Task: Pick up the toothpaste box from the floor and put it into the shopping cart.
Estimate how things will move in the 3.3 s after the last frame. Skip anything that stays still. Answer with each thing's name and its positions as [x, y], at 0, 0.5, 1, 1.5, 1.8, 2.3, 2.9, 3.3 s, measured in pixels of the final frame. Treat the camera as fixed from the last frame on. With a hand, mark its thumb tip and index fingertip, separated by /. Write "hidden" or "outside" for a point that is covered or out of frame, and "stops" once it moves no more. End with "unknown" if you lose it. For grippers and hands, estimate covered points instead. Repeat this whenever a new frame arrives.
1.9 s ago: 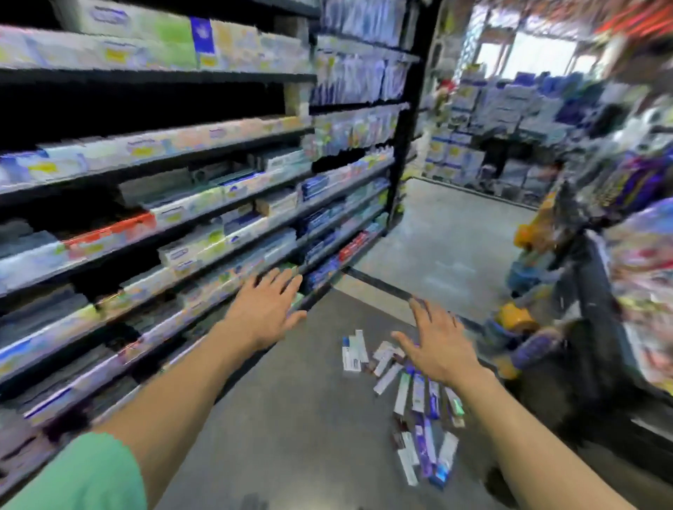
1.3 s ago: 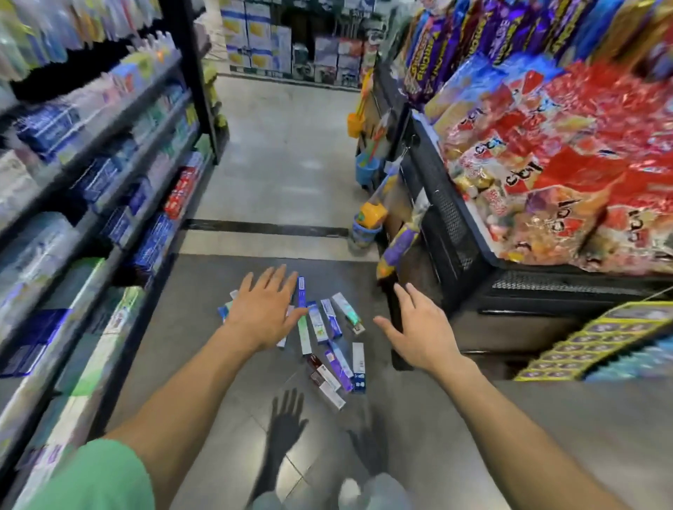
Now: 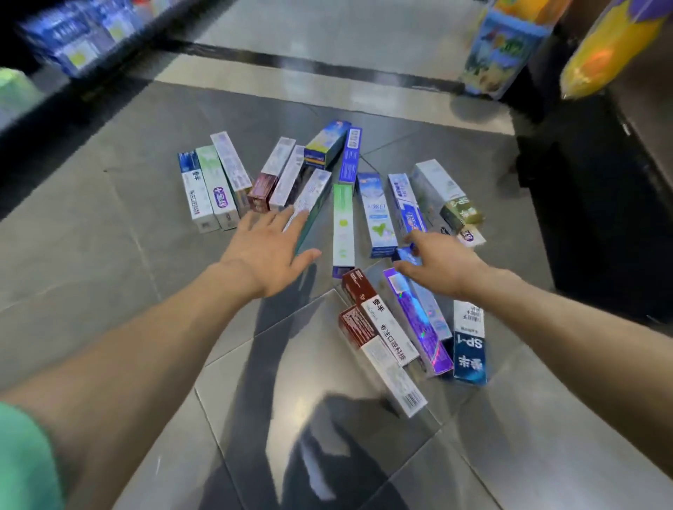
red and white SP-4 toothpaste box: [381, 317] [381, 317] [381, 317] [376, 334] [371, 308] [435, 288] [443, 286] [523, 99]
red and white SP-4 toothpaste box: [383, 362] [383, 362] [383, 362] [383, 362] [383, 362] [383, 388] [366, 299] [389, 51]
left hand: [318, 249]/[304, 209] [297, 264]/[282, 234] [318, 260]/[300, 225] [299, 266]/[282, 235] [303, 274]/[288, 241] [379, 312]/[327, 323] [360, 270]/[362, 264] outside/[390, 31]
right hand: [395, 264]/[408, 246] [358, 310]/[375, 306] [371, 314]/[375, 312] [338, 298]/[358, 308] [353, 273]/[363, 287] [436, 235]/[416, 258] [428, 248]/[422, 257] outside/[447, 73]

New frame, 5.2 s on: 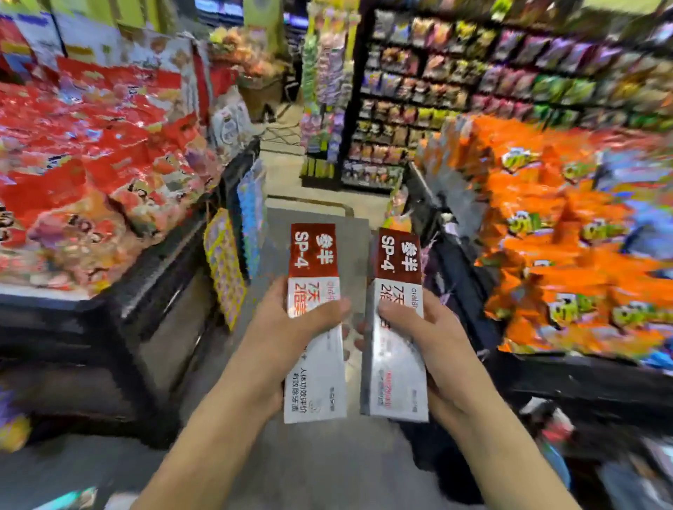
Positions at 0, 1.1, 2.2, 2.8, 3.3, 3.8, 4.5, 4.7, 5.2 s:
red and white SP-4 toothpaste box: [396, 324] outside outside outside outside outside outside outside hidden
red and white SP-4 toothpaste box: [314, 322] outside outside outside outside outside outside outside hidden
left hand: [359, 313]/[332, 286] outside outside outside outside outside outside outside unknown
right hand: [378, 311]/[375, 291] outside outside outside outside outside outside unknown

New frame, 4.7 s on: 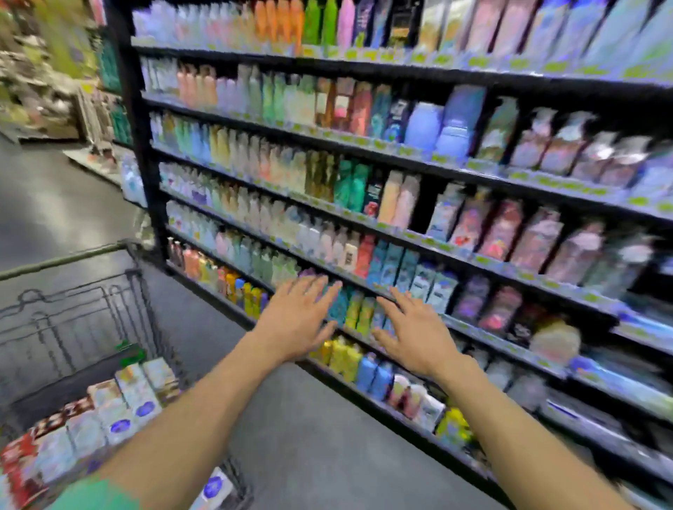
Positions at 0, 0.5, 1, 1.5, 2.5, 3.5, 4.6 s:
left hand: [335, 324]/[329, 292] outside unknown
right hand: [373, 324]/[379, 299] outside unknown

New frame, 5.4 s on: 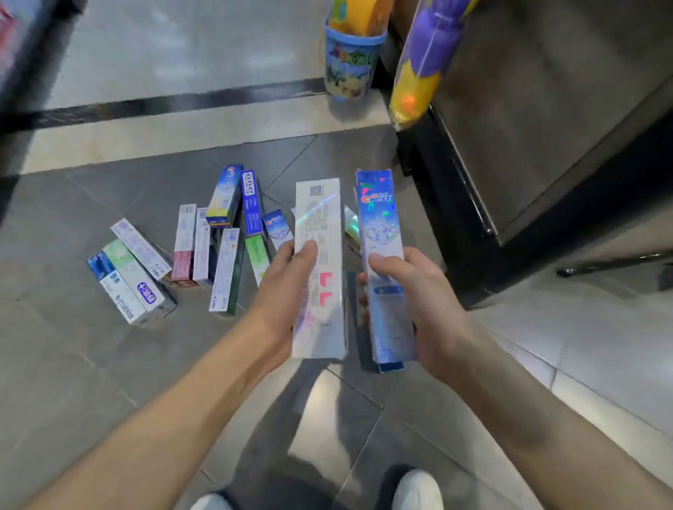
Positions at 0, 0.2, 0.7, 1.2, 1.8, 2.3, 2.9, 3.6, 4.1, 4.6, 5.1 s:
purple and white holographic toothpaste box: [319, 268] [327, 8] hidden hidden hidden hidden hidden hidden hidden hidden hidden
left hand: [315, 244]/[325, 236] [373, 13]/[368, 6] unknown
right hand: [368, 256]/[368, 257] [504, 30]/[493, 68] unknown

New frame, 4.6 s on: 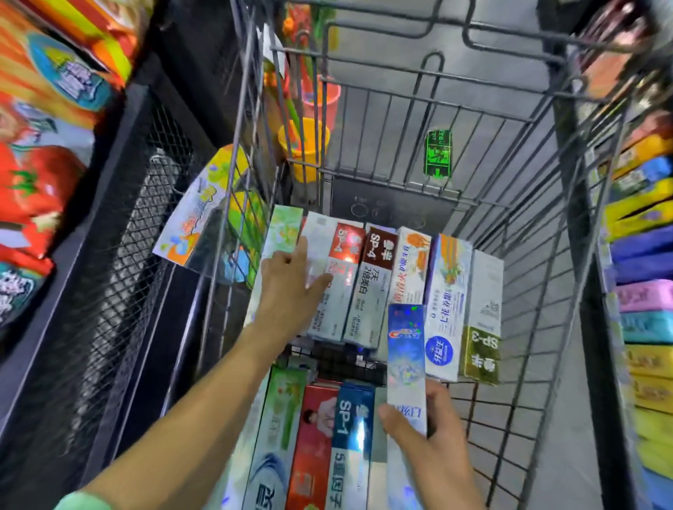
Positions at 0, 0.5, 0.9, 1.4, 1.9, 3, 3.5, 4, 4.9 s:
light blue Crest toothpaste box: [406, 405] [355, 351] [323, 298] [272, 256] [275, 263] hidden hidden hidden hidden
purple and white holographic toothpaste box: [313, 263] [316, 261] [297, 238] [297, 238] [297, 238] hidden hidden hidden hidden
left hand: [326, 270]/[297, 234] [304, 267]/[299, 240] [236, 289]/[209, 242] [226, 288]/[208, 247] [236, 290]/[209, 246] unknown
right hand: [375, 412]/[394, 387] [327, 351]/[344, 331] [297, 298]/[324, 258] [255, 249]/[289, 245] [259, 305]/[277, 271] unknown

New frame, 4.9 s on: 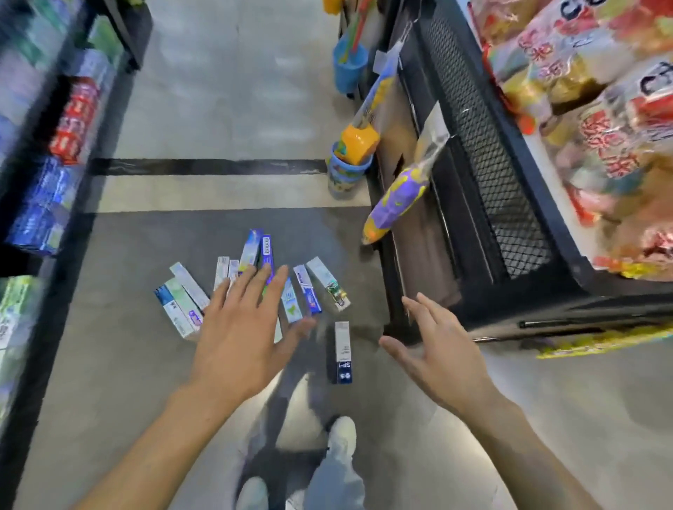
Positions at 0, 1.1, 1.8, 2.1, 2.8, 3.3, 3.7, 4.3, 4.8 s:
blue and white SP-1 toothpaste box: [343, 352] [341, 352] [350, 337] [359, 337] [355, 329] [388, 323] [653, 298] hidden hidden
gold and white SP-3 toothpaste box: [327, 280] [327, 280] [327, 280] [327, 279] [329, 309] [353, 314] [490, 275] hidden hidden
left hand: [307, 313]/[279, 273] [311, 312]/[302, 294] [327, 297]/[313, 287] [343, 278]/[319, 281] [340, 324]/[329, 309] [363, 316]/[346, 311] [536, 256]/[459, 259] unknown
right hand: [382, 334]/[403, 292] [331, 345]/[351, 336] [343, 330]/[358, 323] [352, 328]/[368, 322] [346, 325]/[365, 316] [375, 325]/[395, 307] [559, 293]/[575, 251] unknown

